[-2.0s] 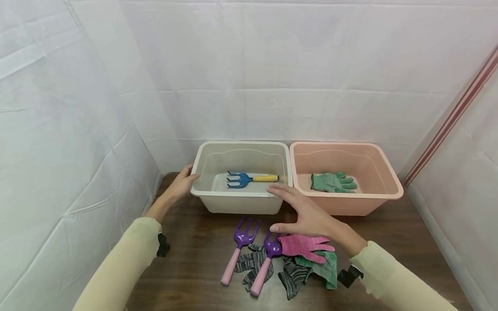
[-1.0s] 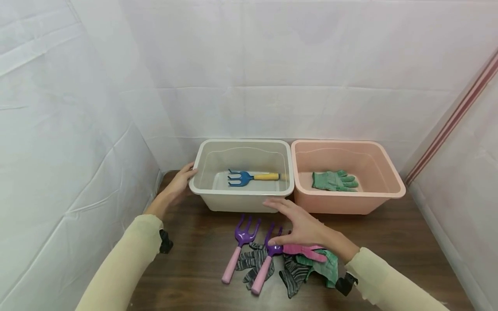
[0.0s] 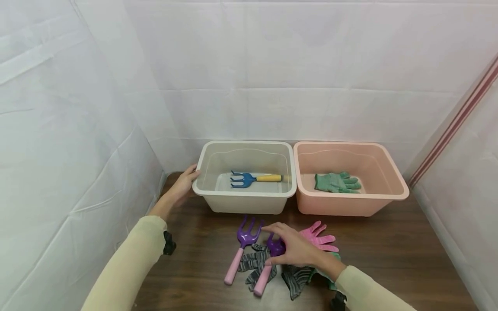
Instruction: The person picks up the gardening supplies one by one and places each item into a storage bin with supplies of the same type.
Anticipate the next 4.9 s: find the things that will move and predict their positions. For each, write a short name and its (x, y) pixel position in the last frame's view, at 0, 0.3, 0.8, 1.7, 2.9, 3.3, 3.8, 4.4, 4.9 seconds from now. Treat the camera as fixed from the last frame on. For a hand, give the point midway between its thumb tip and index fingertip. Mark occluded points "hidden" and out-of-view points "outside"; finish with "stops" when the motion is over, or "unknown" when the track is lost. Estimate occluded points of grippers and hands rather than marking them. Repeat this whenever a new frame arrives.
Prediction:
purple hand rake with pink handle: (271, 258) (271, 258) (271, 258) (271, 259) (271, 260) (271, 260) (271, 253) (273, 241) (271, 230)
right hand: (258, 241) (258, 245) (258, 254) (258, 262) (260, 266) (260, 266) (259, 256) (259, 240) (255, 228)

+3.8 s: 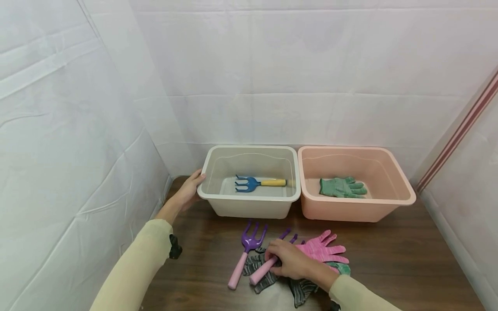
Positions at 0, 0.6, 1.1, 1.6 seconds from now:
purple hand rake with pink handle: (275, 258) (277, 245) (275, 234) (269, 223)
right hand: (263, 261) (263, 244) (259, 233) (250, 222)

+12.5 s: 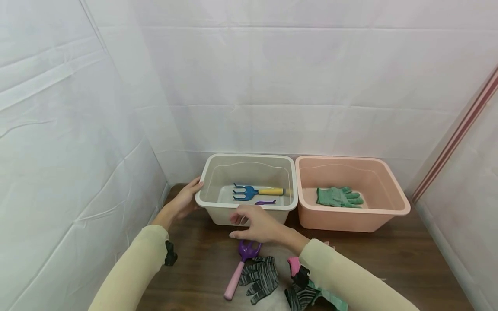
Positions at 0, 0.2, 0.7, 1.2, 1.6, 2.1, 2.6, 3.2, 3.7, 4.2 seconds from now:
right hand: (226, 225) (226, 230) (227, 241) (227, 245) (228, 249) (227, 255) (227, 260) (228, 262) (229, 266) (227, 270)

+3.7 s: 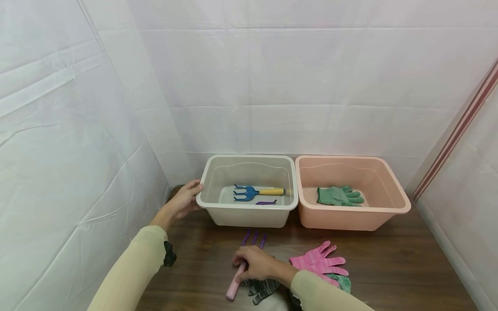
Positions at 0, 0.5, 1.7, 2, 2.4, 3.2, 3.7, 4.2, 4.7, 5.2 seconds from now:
purple hand rake with pink handle: (244, 263) (244, 264) (241, 262) (241, 261) (241, 262) (244, 253) (247, 242) (250, 234) (247, 230) (247, 227)
right hand: (230, 266) (229, 270) (228, 266) (228, 267) (227, 266) (226, 254) (229, 241) (231, 233) (228, 228) (227, 225)

